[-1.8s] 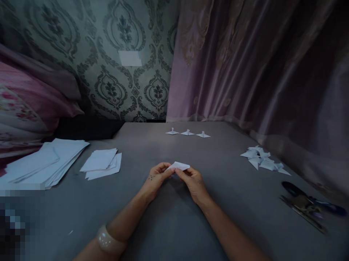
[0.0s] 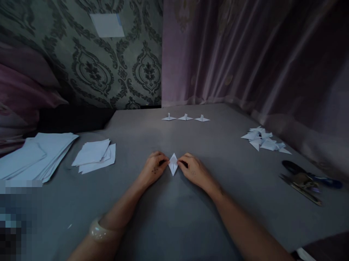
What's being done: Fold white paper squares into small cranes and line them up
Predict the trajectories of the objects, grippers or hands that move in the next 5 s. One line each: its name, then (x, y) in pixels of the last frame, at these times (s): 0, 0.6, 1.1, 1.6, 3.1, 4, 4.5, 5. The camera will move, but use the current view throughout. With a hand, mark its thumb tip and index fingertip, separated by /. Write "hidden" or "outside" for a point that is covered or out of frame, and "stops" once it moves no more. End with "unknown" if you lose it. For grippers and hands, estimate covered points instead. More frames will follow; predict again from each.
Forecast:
partly folded white paper crane: (173, 164) (173, 162) (173, 163) (174, 163) (173, 154) (174, 155) (172, 156) (174, 158)
left hand: (169, 161)/(170, 163) (169, 160)/(168, 163) (169, 161)/(168, 163) (172, 168)/(177, 167) (172, 156)/(171, 157) (167, 157)/(167, 152) (169, 156)/(170, 157) (172, 159)/(172, 161)
right hand: (179, 162)/(176, 164) (179, 160)/(177, 162) (178, 160)/(178, 163) (179, 162)/(173, 162) (175, 157)/(177, 155) (178, 155)/(176, 155) (177, 156)/(174, 155) (176, 157)/(173, 157)

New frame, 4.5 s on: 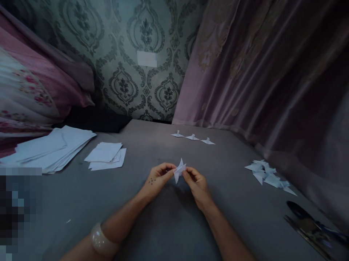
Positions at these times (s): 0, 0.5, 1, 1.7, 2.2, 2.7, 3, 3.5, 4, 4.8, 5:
partly folded white paper crane: (179, 170) (181, 173) (180, 174) (178, 172) (177, 177) (173, 169) (170, 168) (171, 169) (170, 170) (177, 167) (176, 168)
left hand: (177, 169)/(177, 171) (180, 173)/(178, 175) (180, 174)/(177, 174) (180, 171)/(178, 171) (180, 173)/(180, 172) (176, 166)/(175, 169) (173, 164)/(172, 166) (175, 165)/(171, 167) (174, 166)/(169, 169) (179, 169)/(179, 170) (178, 168)/(177, 172)
right hand: (184, 171)/(181, 170) (183, 172)/(179, 172) (180, 175)/(180, 174) (178, 174)/(178, 173) (179, 174)/(177, 176) (176, 177)/(174, 177) (176, 175)/(176, 179) (174, 178)/(173, 180) (173, 179)/(175, 183) (176, 179)/(176, 178) (174, 180)/(175, 179)

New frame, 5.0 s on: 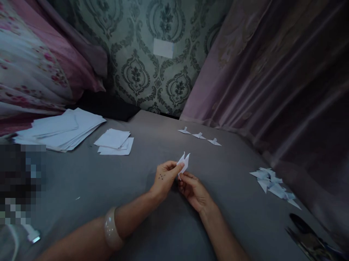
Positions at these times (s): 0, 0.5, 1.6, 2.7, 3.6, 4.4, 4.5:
partly folded white paper crane: (183, 164) (178, 165) (185, 170) (186, 171) stops
left hand: (185, 164)/(183, 168) (183, 164)/(183, 167) (190, 174)/(190, 171) (191, 172)/(188, 171) (192, 173)/(191, 175) (191, 173)/(191, 174) (189, 171)/(188, 171)
right hand: (180, 175)/(180, 174) (177, 174)/(177, 176) (190, 170)/(188, 172) (191, 170)/(189, 173) (191, 171)/(194, 165) (192, 169)/(189, 171) (194, 167)/(191, 166)

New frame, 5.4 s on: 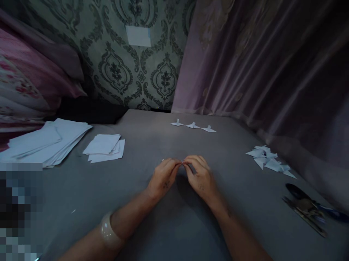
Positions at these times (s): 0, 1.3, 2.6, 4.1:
partly folded white paper crane: (181, 163) (182, 173) (174, 168) (174, 168)
left hand: (179, 165)/(183, 164) (185, 165)/(184, 169) (171, 172)/(173, 167) (170, 165)/(169, 168)
right hand: (187, 164)/(183, 165) (186, 162)/(182, 163) (182, 172)/(175, 166) (178, 164)/(178, 167)

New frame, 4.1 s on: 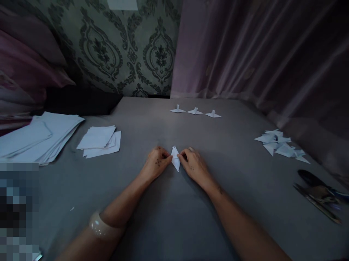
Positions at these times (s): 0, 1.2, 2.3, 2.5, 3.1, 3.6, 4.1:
left hand: (171, 157)/(170, 160) (167, 168)/(174, 164) (173, 153)/(170, 150) (177, 155)/(175, 153) (176, 155)/(171, 153) (172, 158)/(172, 163) (167, 168)/(175, 161)
right hand: (179, 155)/(180, 158) (184, 165)/(177, 162) (186, 156)/(180, 151) (183, 156)/(179, 153) (187, 154)/(189, 148) (180, 158)/(180, 158) (185, 166)/(175, 160)

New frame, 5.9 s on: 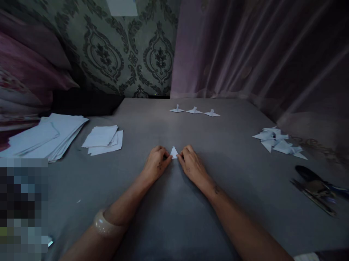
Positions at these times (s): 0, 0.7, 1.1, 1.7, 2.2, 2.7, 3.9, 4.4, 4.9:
left hand: (171, 156)/(170, 158) (167, 164)/(172, 165) (165, 155)/(170, 154) (173, 161)/(175, 160) (174, 156)/(173, 159) (175, 151)/(177, 151) (177, 151)/(177, 155) (177, 151)/(178, 154) (178, 151)/(180, 153)
right hand: (179, 155)/(178, 158) (185, 163)/(176, 162) (188, 159)/(178, 152) (178, 163)/(177, 163) (179, 156)/(176, 157) (182, 152)/(180, 149) (178, 147)/(177, 150) (179, 147)/(178, 151) (179, 150)/(179, 154)

